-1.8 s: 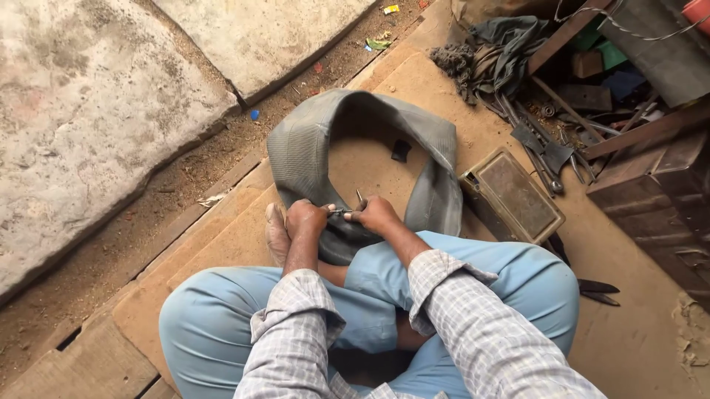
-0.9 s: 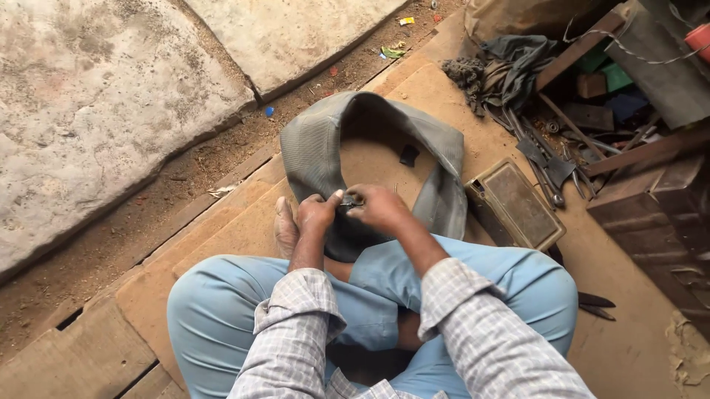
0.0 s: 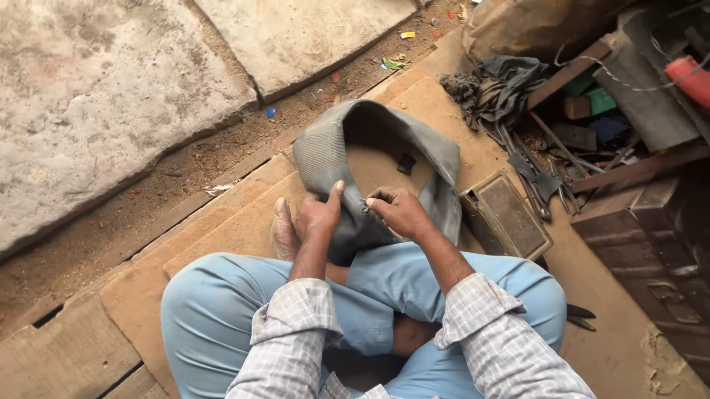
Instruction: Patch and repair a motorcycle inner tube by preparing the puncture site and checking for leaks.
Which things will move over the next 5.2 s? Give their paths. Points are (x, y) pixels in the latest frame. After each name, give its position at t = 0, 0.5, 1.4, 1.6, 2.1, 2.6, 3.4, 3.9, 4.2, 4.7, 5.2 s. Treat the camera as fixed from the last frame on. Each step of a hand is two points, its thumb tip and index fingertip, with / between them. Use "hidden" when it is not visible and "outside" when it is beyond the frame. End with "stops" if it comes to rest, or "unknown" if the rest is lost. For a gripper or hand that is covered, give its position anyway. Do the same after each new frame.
grey rubber inner tube: (323, 164) (322, 157) (329, 177) (322, 179) (323, 179) (320, 179) (313, 183) (311, 181) (323, 176) (313, 179) (312, 186)
small metal valve key: (368, 207) (359, 209) (367, 224) (367, 227) (363, 219) (366, 214) (363, 230) stops
thin metal pin: (407, 188) (407, 188) (407, 188) (407, 188) (407, 188) (407, 188) (407, 188) (434, 166) (499, 116) hidden hidden
left hand: (342, 184)/(319, 201) (341, 187)/(344, 192) (342, 194)/(348, 197) (351, 196)/(358, 202) (361, 203)/(364, 208) (361, 204)/(360, 210) (353, 211)/(343, 219) (345, 212)/(343, 226) (357, 208)/(356, 217) (348, 214)/(343, 227) (347, 216)/(344, 224)
right hand: (370, 202)/(366, 204) (389, 191)/(382, 201) (395, 193)/(390, 199) (391, 194)/(390, 204) (383, 204)/(380, 215) (379, 205)/(382, 217) (374, 262)/(385, 260) (388, 207)/(397, 206) (396, 190)/(409, 190) (524, 152)/(537, 149) (377, 253)/(386, 248)

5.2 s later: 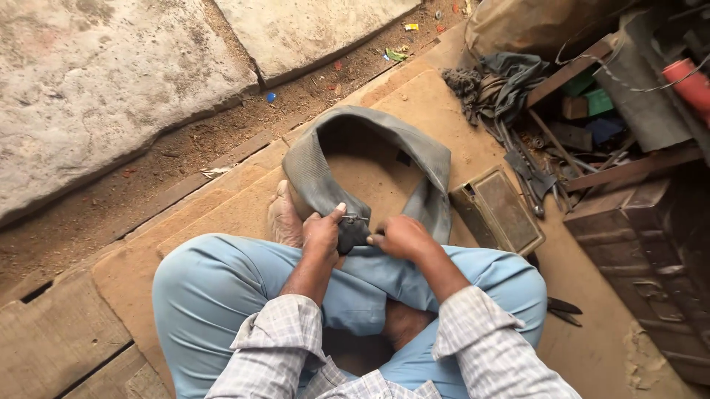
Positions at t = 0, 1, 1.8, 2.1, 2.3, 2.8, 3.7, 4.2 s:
small metal valve key: (355, 218) (363, 226) (352, 235) (362, 233) (358, 229) (365, 225) (355, 227) (356, 224)
left hand: (342, 204)/(338, 212) (354, 212)/(348, 220) (354, 212)/(345, 229) (349, 208)/(345, 220) (349, 207)/(344, 215) (356, 212)/(345, 218) (348, 211)/(342, 221) (349, 211)/(343, 218)
right hand: (369, 242)/(378, 237) (366, 218)/(365, 228) (358, 245)/(356, 237) (361, 244)/(370, 226) (357, 242)/(367, 220) (366, 238)/(367, 220) (353, 226)/(375, 239) (357, 227)/(385, 234)

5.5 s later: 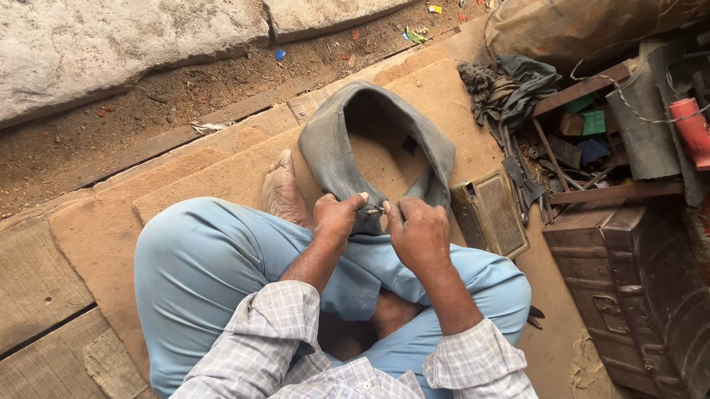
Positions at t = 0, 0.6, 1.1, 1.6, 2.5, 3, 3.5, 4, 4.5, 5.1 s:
small metal valve key: (376, 209) (436, 208) (398, 185) (397, 192) (396, 208) hidden hidden hidden hidden hidden
left hand: (365, 195)/(354, 200) (363, 191)/(355, 194) (369, 197)/(365, 200) (368, 190)/(350, 197) (365, 196)/(365, 197) (368, 194)/(365, 197) (372, 195)/(366, 197) (368, 188)/(363, 195) (371, 190)/(366, 197) (375, 193)/(371, 196)
right hand: (386, 205)/(398, 214) (456, 206)/(450, 199) (396, 187)/(398, 188) (379, 232)/(377, 230) (395, 193)/(392, 200) (383, 198)/(385, 198) (380, 190)/(380, 200) (384, 181)/(381, 190) stops

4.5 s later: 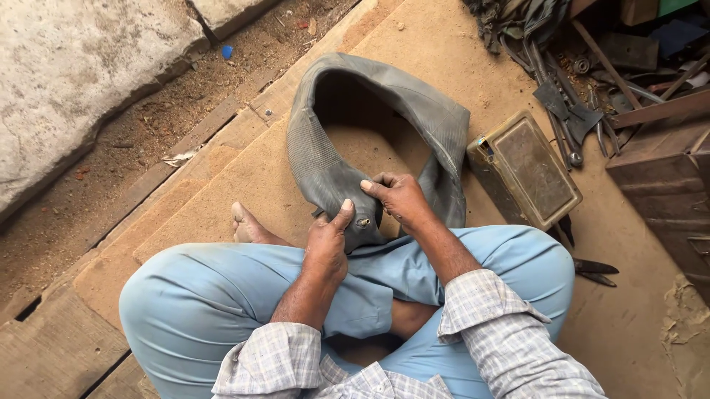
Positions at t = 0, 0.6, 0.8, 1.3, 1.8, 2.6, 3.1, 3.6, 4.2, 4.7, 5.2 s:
grey rubber inner tube: (312, 158) (314, 161) (303, 162) (297, 157) stops
small metal valve key: hidden hidden (402, 200) (407, 208) (384, 209) hidden hidden hidden hidden hidden hidden
left hand: (348, 201)/(353, 201) (353, 203)/(356, 201) (345, 199)/(345, 197) (367, 214)/(360, 207) (369, 209)/(365, 215) (356, 208)/(358, 202) (360, 207)/(364, 201) (358, 208)/(360, 206) (360, 215)/(356, 208) (362, 205)/(359, 204) (239, 194)/(235, 190)
right hand: (364, 184)/(365, 189) (369, 181)/(371, 190) (392, 173)/(391, 181) (408, 192)/(403, 184) (390, 199)/(383, 191) (385, 258)/(376, 247) (384, 270)/(376, 269) (385, 267)/(376, 264) (375, 267)/(369, 269) (371, 262)/(361, 256) (398, 210)/(391, 202)

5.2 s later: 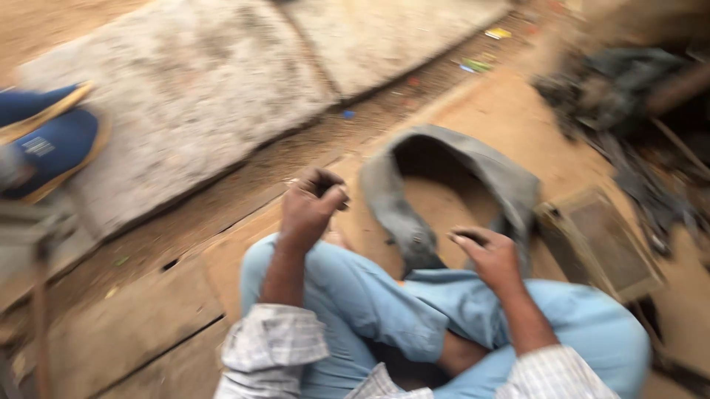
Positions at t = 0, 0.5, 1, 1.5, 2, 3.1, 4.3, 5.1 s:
grey rubber inner tube: (384, 194) (384, 194) (384, 194) (384, 194) (384, 194) (398, 191) stops
small metal valve key: hidden hidden hidden hidden (466, 236) hidden (439, 239) (428, 247)
left hand: (345, 187)/(343, 185) (145, 262)/(145, 259) (160, 267)/(163, 263) (163, 247)/(157, 245) (406, 212)/(385, 192) (418, 227)/(417, 230) (425, 229)/(418, 234) (429, 232)/(420, 234)
right hand: (460, 238)/(455, 232) (448, 240)/(446, 235) (450, 241)/(452, 238) (453, 234)/(452, 229) (472, 232)/(471, 222) (434, 247)/(435, 240) (447, 242)/(447, 231) (435, 247)/(442, 248)

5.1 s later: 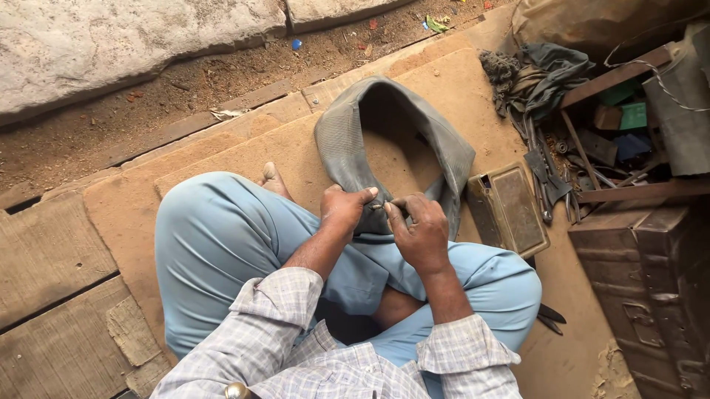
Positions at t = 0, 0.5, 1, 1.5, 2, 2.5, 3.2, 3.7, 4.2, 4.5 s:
right hand: (387, 206)/(393, 207) (396, 193)/(404, 198) (387, 204)/(391, 188) (387, 197)/(393, 216) (389, 223)/(390, 196) (382, 213)/(389, 191) (387, 199)/(397, 220) (385, 222)/(386, 191) (392, 214)/(396, 197) (382, 207)/(390, 196)

